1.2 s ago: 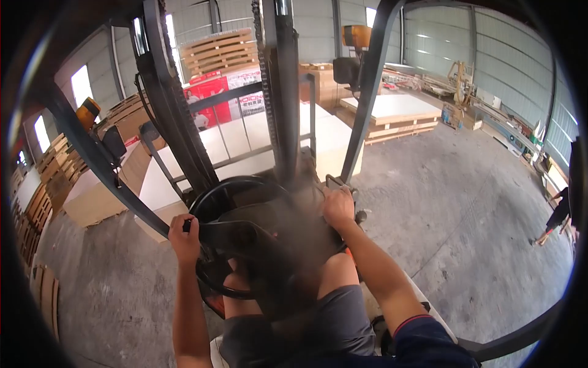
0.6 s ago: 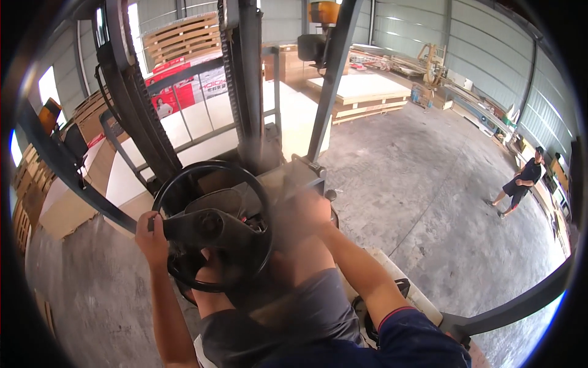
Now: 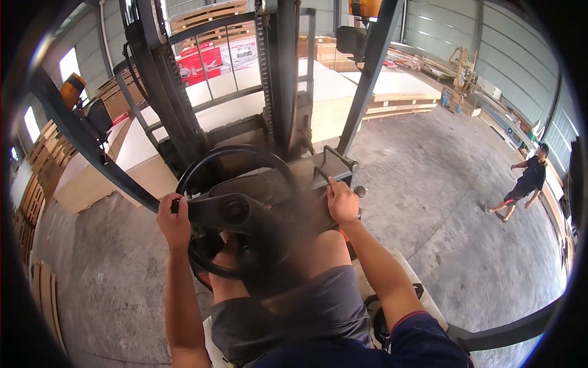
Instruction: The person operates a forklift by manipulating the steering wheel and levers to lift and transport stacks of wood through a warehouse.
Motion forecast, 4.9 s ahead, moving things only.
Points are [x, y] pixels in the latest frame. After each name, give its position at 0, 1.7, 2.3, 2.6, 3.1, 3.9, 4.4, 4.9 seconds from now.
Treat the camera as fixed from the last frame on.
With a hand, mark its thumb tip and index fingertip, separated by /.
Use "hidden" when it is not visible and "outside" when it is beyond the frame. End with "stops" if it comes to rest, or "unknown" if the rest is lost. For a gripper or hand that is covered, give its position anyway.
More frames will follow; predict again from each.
forklift control lever with black knob: [331, 184] [331, 184] [330, 182] [329, 182] [330, 182] [331, 171] stops
right hand: [330, 187]/[331, 178] [321, 193]/[330, 179] [329, 187]/[331, 178] [329, 187]/[331, 179] [331, 185]/[332, 178] [330, 172]/[330, 165] stops

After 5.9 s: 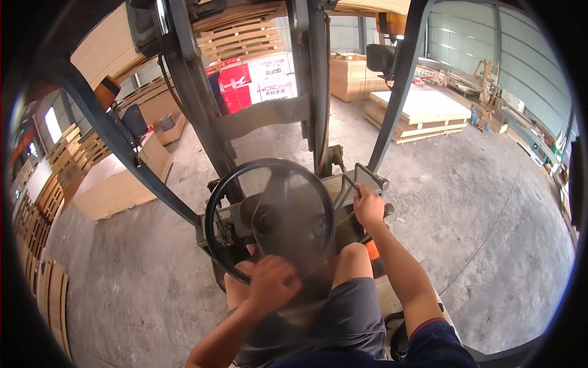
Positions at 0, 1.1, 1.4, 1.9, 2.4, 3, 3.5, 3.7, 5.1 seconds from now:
black steering wheel: [269, 222] [263, 183] [265, 162] [265, 153] [263, 139] [266, 123] [266, 118] stops
forklift control lever with black knob: [358, 190] [332, 157] [330, 147] [317, 129] [310, 119] [309, 112] stops
left hand: [292, 276]/[289, 275] [288, 134]/[286, 133] [279, 186]/[279, 182] [252, 113]/[250, 112] [293, 112]/[292, 111] [278, 131]/[278, 129] [268, 126]/[266, 124] [261, 122]/[260, 119] [170, 135]/[165, 129]
right hand: [356, 191]/[358, 185] [332, 157]/[333, 153] [329, 149]/[330, 144] [317, 131]/[318, 127] [311, 121]/[312, 119] [310, 113]/[311, 111] [310, 111]/[311, 109] stops

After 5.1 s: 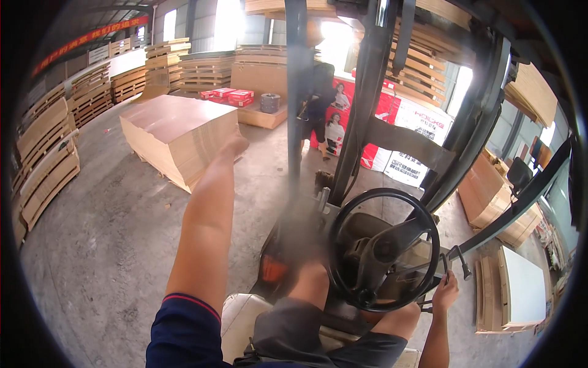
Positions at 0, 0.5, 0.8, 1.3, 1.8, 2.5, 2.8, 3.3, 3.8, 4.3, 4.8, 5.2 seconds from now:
black steering wheel: [384, 249] [384, 249] [384, 249] [384, 249] [384, 249] [384, 249] [384, 249] [382, 250] [377, 250] [371, 249] stops
left hand: [234, 144]/[233, 129] [247, 141]/[240, 124] [243, 143]/[242, 135] [247, 143]/[246, 134] [249, 149]/[250, 138] [241, 218]/[239, 221] [265, 204]/[267, 202] [395, 245]/[403, 225] [396, 272]/[408, 252] [395, 270]/[405, 252] [392, 267]/[402, 253] [391, 268]/[399, 255]

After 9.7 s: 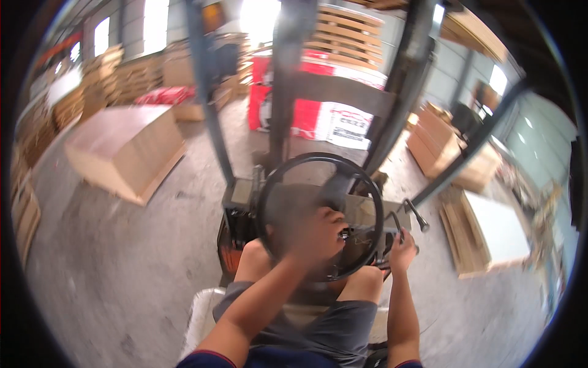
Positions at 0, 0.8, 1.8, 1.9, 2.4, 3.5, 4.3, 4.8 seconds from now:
black steering wheel: [321, 216] [339, 217] [314, 207] [312, 207] [313, 208] [317, 203] [318, 214] [321, 214]
forklift control lever with black knob: [400, 230] [407, 214] stops
left hand: [341, 239]/[346, 227] [358, 234]/[360, 228] [324, 216]/[328, 213] [324, 217]/[329, 214] [325, 219]/[330, 214] [318, 214]/[324, 206] [341, 234]/[345, 225] [342, 234]/[346, 226]
right hand: [402, 235]/[405, 229] [399, 270]/[397, 271] [368, 269]/[370, 269] [368, 268]/[370, 268] [381, 267]/[378, 268] [375, 267]/[372, 267] [391, 274]/[390, 274] [392, 274]/[391, 274]

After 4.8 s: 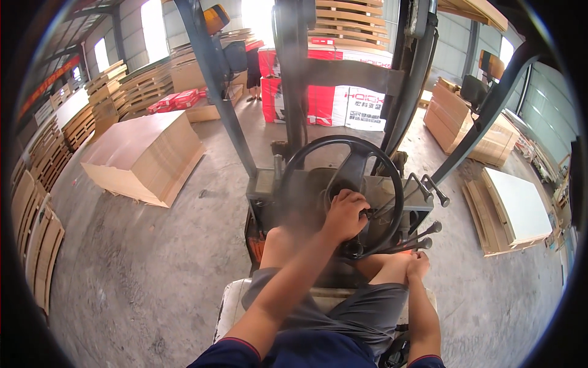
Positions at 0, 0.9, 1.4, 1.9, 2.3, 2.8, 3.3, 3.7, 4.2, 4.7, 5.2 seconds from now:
black steering wheel: [341, 198] [344, 197] [348, 196] [348, 197] [342, 198] [336, 196] [325, 189] [331, 191] [336, 194] stops
left hand: [364, 216]/[367, 207] [366, 214]/[369, 207] [369, 214]/[372, 206] [369, 214]/[372, 207] [363, 216]/[366, 207] [356, 215]/[361, 208] [339, 201]/[344, 193] [343, 205]/[348, 198] [352, 211]/[358, 204] stops
right hand: [416, 253]/[415, 253] [417, 252]/[416, 252] [419, 250]/[417, 251] [418, 252]/[417, 252] [415, 253]/[414, 253] [410, 253]/[409, 252] [402, 247]/[400, 247] [415, 246]/[408, 247] [408, 252]/[407, 252] stops

